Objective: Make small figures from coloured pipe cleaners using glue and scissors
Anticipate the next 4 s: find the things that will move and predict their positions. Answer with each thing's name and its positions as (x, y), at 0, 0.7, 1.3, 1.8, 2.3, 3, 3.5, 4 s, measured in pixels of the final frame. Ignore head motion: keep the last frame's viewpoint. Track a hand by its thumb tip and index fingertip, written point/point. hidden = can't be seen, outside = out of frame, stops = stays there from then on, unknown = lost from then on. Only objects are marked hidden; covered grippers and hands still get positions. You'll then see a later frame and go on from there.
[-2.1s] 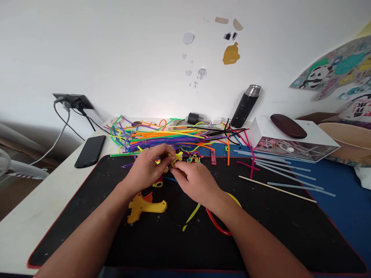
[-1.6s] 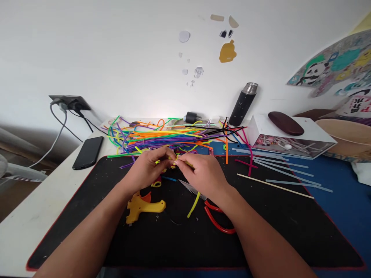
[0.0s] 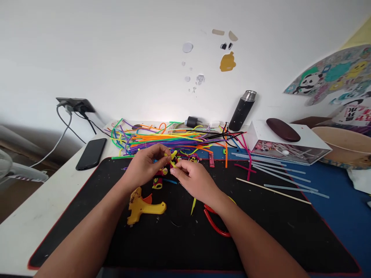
yellow pipe cleaner: (173, 160) (171, 172) (170, 169) (172, 175) (169, 166) (175, 175) (169, 166) (169, 167)
left hand: (171, 157)/(169, 158) (170, 175)/(167, 173) (168, 171)/(167, 171) (170, 178)/(168, 176) (170, 168)/(167, 165) (173, 178)/(171, 174) (170, 168)/(168, 166) (168, 168)/(166, 167)
right hand: (172, 169)/(175, 177) (175, 166)/(176, 174) (174, 172)/(176, 178) (171, 167)/(174, 178) (173, 172)/(174, 175) (172, 166)/(176, 177) (169, 174)/(172, 181) (176, 176)/(176, 177)

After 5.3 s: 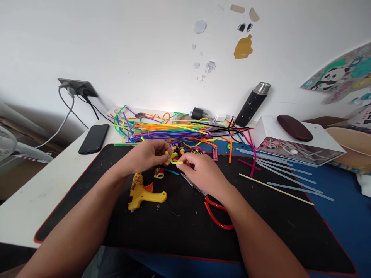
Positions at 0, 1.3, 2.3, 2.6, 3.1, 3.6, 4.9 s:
yellow pipe cleaner: (173, 158) (180, 165) (178, 156) (177, 157) (173, 159) (176, 160) (178, 157)
left hand: (173, 159)/(171, 157) (180, 169)/(177, 166) (174, 161)/(176, 159) (174, 164)/(176, 162) (174, 168)/(172, 166) (178, 160)/(177, 158) (180, 163)/(181, 154)
right hand: (179, 164)/(178, 167) (177, 160)/(180, 162) (183, 159)/(184, 162) (182, 159)/(182, 163) (180, 161)/(177, 165) (179, 157)/(182, 159) (179, 156)/(182, 159)

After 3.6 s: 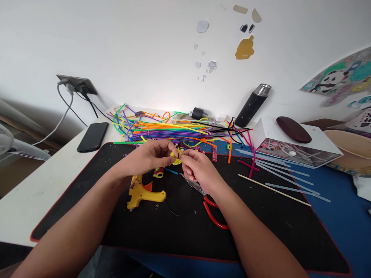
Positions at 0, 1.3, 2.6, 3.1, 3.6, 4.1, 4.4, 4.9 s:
yellow pipe cleaner: (176, 159) (177, 156) (174, 154) (172, 150) (174, 154) (172, 149) (172, 150) (178, 153)
left hand: (178, 160)/(177, 157) (180, 162)/(181, 153) (177, 158)/(173, 150) (177, 151)/(173, 146) (180, 161)/(178, 153) (179, 154)/(174, 145) (180, 155)/(176, 147) (179, 157)/(183, 151)
right hand: (179, 156)/(182, 159) (178, 155)/(181, 159) (179, 156)/(177, 157) (174, 157)/(177, 163) (179, 152)/(181, 161) (182, 151)/(182, 153) (178, 154)/(178, 155) (182, 149)/(188, 156)

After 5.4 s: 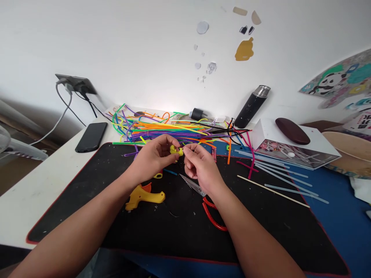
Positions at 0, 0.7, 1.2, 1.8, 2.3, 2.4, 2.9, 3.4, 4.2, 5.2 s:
right hand: (184, 147)/(186, 152) (179, 155)/(177, 153) (179, 152)/(180, 154) (180, 151)/(179, 154) (181, 150)/(183, 154) (182, 150)/(183, 155) (181, 153)/(181, 156) (179, 152)/(179, 154) (180, 151)/(184, 155) (179, 153)/(181, 153)

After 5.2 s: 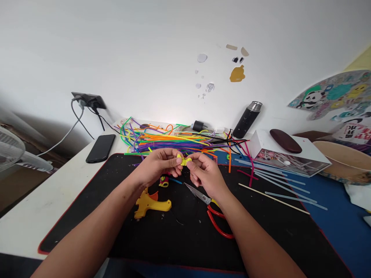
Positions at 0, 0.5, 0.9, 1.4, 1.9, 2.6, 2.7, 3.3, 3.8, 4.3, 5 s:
yellow pipe cleaner: (184, 161) (184, 163) (184, 161) (184, 159) (185, 158) (183, 160) (183, 160) (181, 163) (181, 164) (177, 167) (178, 167)
magenta and yellow figure with purple stem: (164, 180) (164, 180) (164, 180) (164, 180) (164, 180) (164, 180) (164, 180) (165, 172) (167, 174) (169, 160) (173, 161)
left hand: (185, 160)/(182, 162) (189, 164)/(183, 165) (188, 162)/(183, 162) (187, 160)/(182, 159) (189, 163)/(183, 159) (166, 154)/(166, 155) (165, 155)/(165, 157) (169, 161)/(167, 156) (172, 161)/(171, 152) (171, 146)/(167, 139) (176, 150)/(171, 142)
right hand: (186, 161)/(187, 162) (187, 162)/(187, 165) (188, 160)/(188, 163) (187, 160)/(187, 160) (187, 160)/(187, 161) (187, 159)/(188, 164) (186, 160)/(187, 165) (183, 163)/(185, 167) (183, 162)/(185, 167) (178, 168)/(181, 171) (178, 167)/(183, 173)

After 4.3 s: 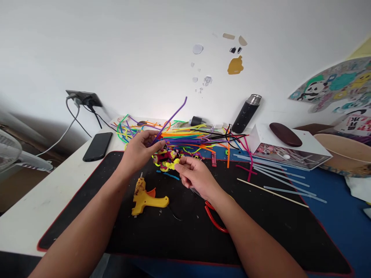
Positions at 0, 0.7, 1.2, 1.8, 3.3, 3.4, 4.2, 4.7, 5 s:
yellow pipe cleaner: (173, 164) (174, 163) (174, 162) (175, 162) (192, 148) (192, 148) (187, 151) (197, 143) (189, 148)
magenta and yellow figure with purple stem: (163, 156) (167, 157) (167, 156) (168, 158) (159, 163) stops
dark figure with pink and blue head: (177, 162) (177, 162) (177, 162) (177, 162) (177, 162) (177, 162) (181, 161) (146, 124) (149, 131)
left hand: (167, 142)/(163, 136) (171, 146)/(167, 138) (171, 145)/(167, 138) (171, 145)/(167, 138) (173, 149)/(167, 152) (176, 149)/(169, 152) (179, 154)/(178, 149) (149, 120)/(144, 123) (159, 125)/(155, 127)
right hand: (173, 164)/(177, 168) (174, 163)/(179, 169) (174, 163)/(178, 168) (174, 163)/(180, 169) (196, 147)/(196, 155) (197, 147)/(195, 154) (191, 151)/(191, 157) (199, 144)/(206, 155) (192, 147)/(200, 159)

